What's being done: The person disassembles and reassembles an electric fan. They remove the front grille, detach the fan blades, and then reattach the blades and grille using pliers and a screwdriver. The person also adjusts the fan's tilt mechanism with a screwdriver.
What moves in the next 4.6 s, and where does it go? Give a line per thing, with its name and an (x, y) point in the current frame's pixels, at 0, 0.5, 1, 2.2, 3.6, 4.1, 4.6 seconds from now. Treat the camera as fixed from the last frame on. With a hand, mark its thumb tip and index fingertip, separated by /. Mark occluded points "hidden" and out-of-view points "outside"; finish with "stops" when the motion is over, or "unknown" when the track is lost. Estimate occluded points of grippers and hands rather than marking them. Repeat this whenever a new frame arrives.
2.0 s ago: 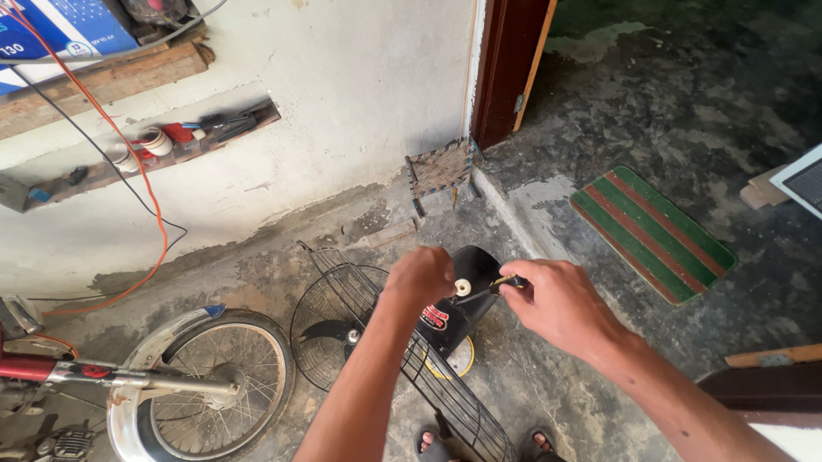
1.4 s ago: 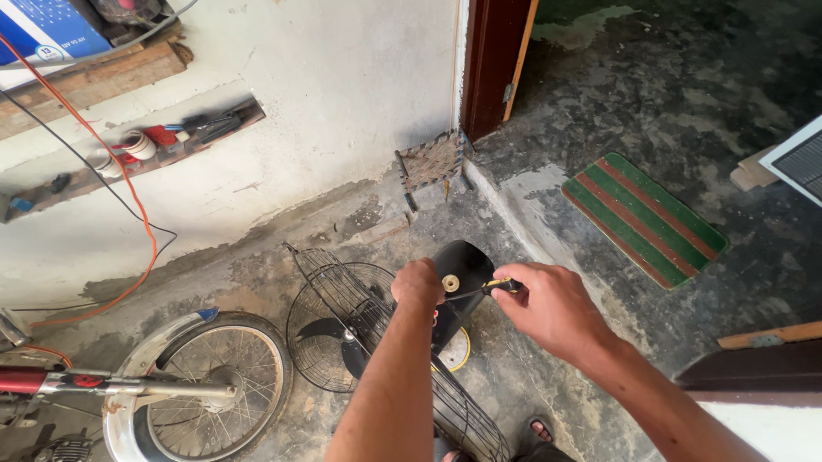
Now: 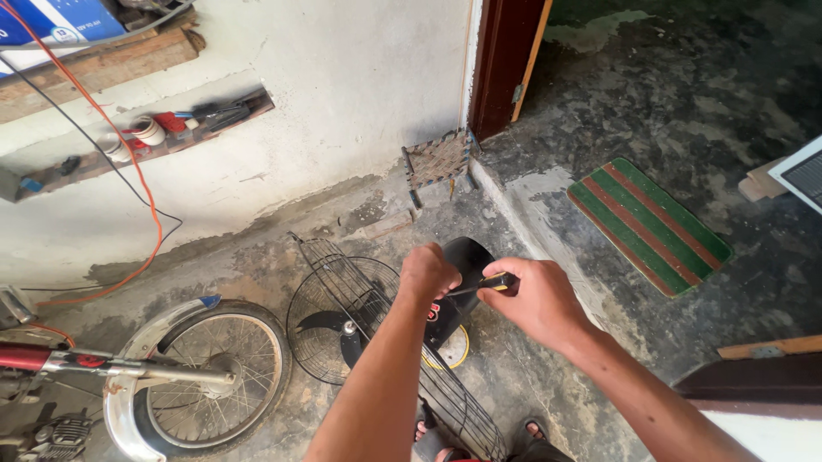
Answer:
black and yellow screwdriver: (485, 284) (493, 277) (544, 277) (687, 352) (636, 352) (589, 366) (546, 365)
small dark screw: hidden hidden (576, 300) outside (661, 390) (598, 399) (551, 393)
left hand: (452, 278)/(446, 275) (469, 268)/(471, 267) (509, 267)/(509, 281) (615, 347)/(614, 360) (611, 371)/(612, 372) (568, 380)/(569, 378) (531, 380)/(531, 378)
right hand: (483, 296)/(489, 275) (472, 284)/(486, 275) (524, 280)/(519, 270) (634, 358)/(615, 340) (613, 365)/(603, 360) (572, 376)/(565, 373) (533, 373)/(530, 370)

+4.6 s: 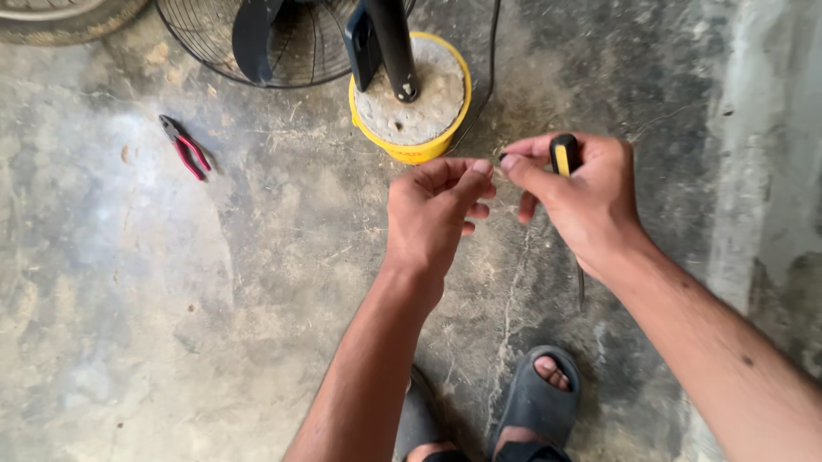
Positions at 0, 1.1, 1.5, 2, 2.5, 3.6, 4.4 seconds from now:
black and yellow screwdriver: (566, 177) (510, 132) (498, 136) (528, 128) (582, 135) outside outside
small dark screw: (501, 158) (446, 133) (441, 133) (427, 127) (427, 127) hidden hidden
left hand: (486, 166)/(491, 174) (481, 181)/(469, 173) (477, 172)/(478, 171) (483, 170)/(488, 168) (515, 214)/(512, 202) unknown
right hand: (511, 164)/(509, 156) (481, 128)/(484, 123) (474, 132)/(479, 123) (496, 110)/(500, 122) (617, 32)/(568, 69) (588, 118)/(526, 117) unknown

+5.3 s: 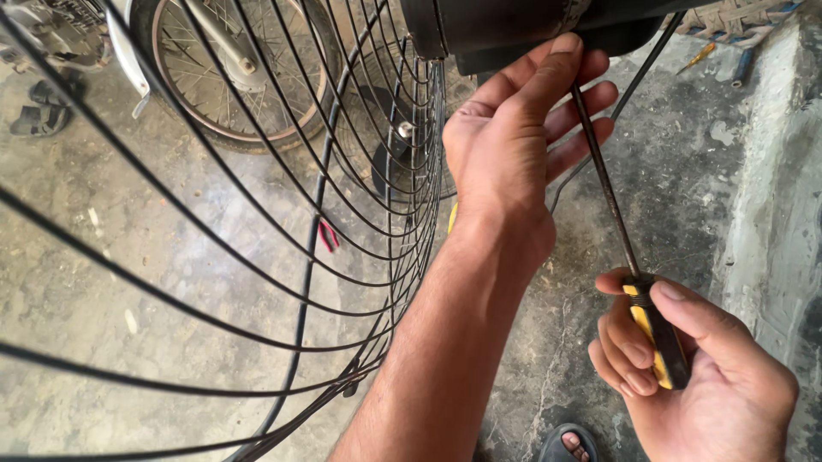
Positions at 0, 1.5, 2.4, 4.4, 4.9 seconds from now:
black and yellow screwdriver: (629, 254) (596, 277) (581, 276) (606, 283) (600, 265)
black pedestal fan with rear grille: (495, 23) (495, 23) (495, 23) hidden (529, 10)
left hand: (568, 43)/(573, 51) (575, 60)/(602, 60) (580, 66)/(615, 72) unknown
right hand: (677, 287)/(603, 288) (626, 298)/(549, 289) (588, 315)/(553, 278) (629, 296)/(573, 260) (587, 289)/(568, 270)

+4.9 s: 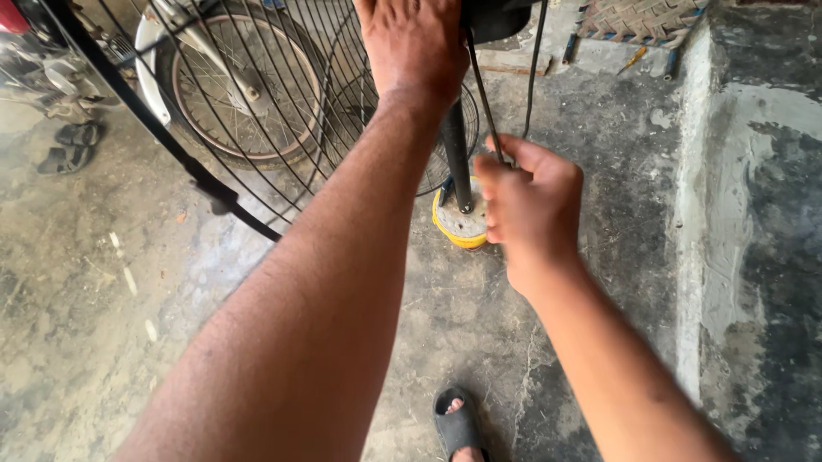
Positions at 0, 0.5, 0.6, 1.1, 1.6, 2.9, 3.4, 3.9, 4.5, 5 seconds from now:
black and yellow screwdriver: (497, 144) (511, 135) (509, 135) (499, 134) (492, 135) (494, 154) (512, 143) (509, 145) (507, 134) (502, 135)
black pedestal fan with rear grille: (465, 15) (471, 11) (472, 10) (476, 11) (477, 7) stops
right hand: (489, 157)/(482, 155) (522, 121)/(479, 112) (487, 140)/(469, 127) (494, 146)/(475, 122) (489, 158)/(487, 137) (497, 156)/(475, 139) (512, 158)/(496, 143) (509, 156)/(495, 143) (504, 146)/(491, 132) (501, 152)/(490, 136)

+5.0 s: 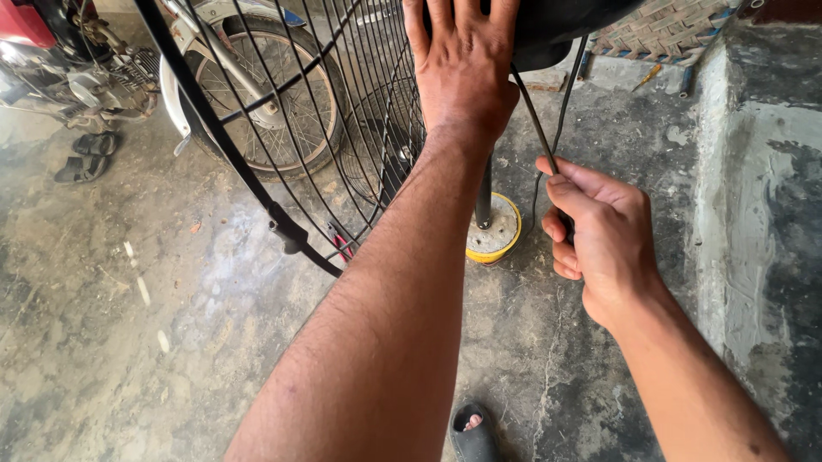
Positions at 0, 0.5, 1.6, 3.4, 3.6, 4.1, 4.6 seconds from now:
black and yellow screwdriver: (551, 162) (552, 161) (556, 179) (549, 176) (548, 176) (556, 179) (546, 174)
left hand: (474, 64)/outside (473, 69)/outside (475, 59)/outside (481, 32)/(503, 4) (484, 31)/outside (489, 28)/(502, 4) (492, 55)/outside
right hand: (552, 180)/(536, 162) (554, 180)/(537, 165) (554, 195)/(543, 170) (546, 196)/(539, 168) (544, 196)/(538, 170) (544, 201)/(547, 167) (529, 207)/(550, 169)

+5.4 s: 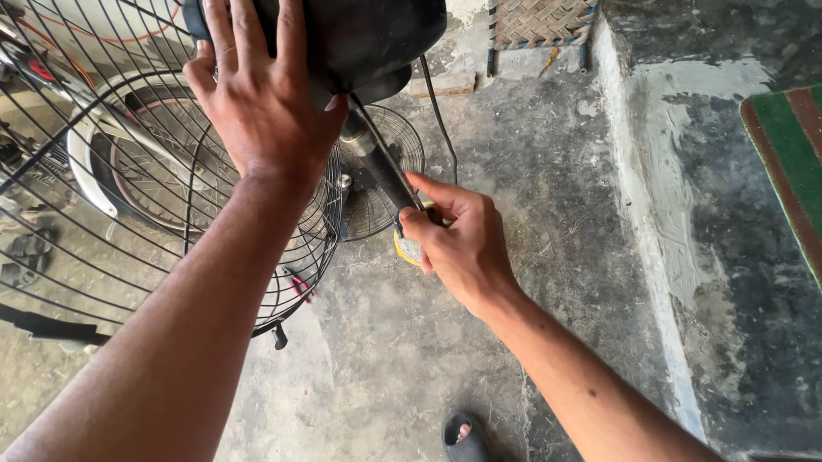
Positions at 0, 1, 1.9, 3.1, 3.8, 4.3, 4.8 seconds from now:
black pedestal fan with rear grille: (327, 38) (314, 40) (323, 45) (331, 54) (334, 60) stops
left hand: (333, 91)/outside (334, 98)/outside (335, 99)/outside (336, 90)/(290, 5) (332, 85)/(293, 10) (336, 87)/(296, 15) (332, 78)/(299, 19)
right hand: (403, 218)/(408, 175) (418, 217)/(411, 179) (415, 215)/(410, 180) (422, 209)/(415, 181) (419, 210)/(415, 191) (427, 214)/(418, 195) (424, 205)/(413, 191)

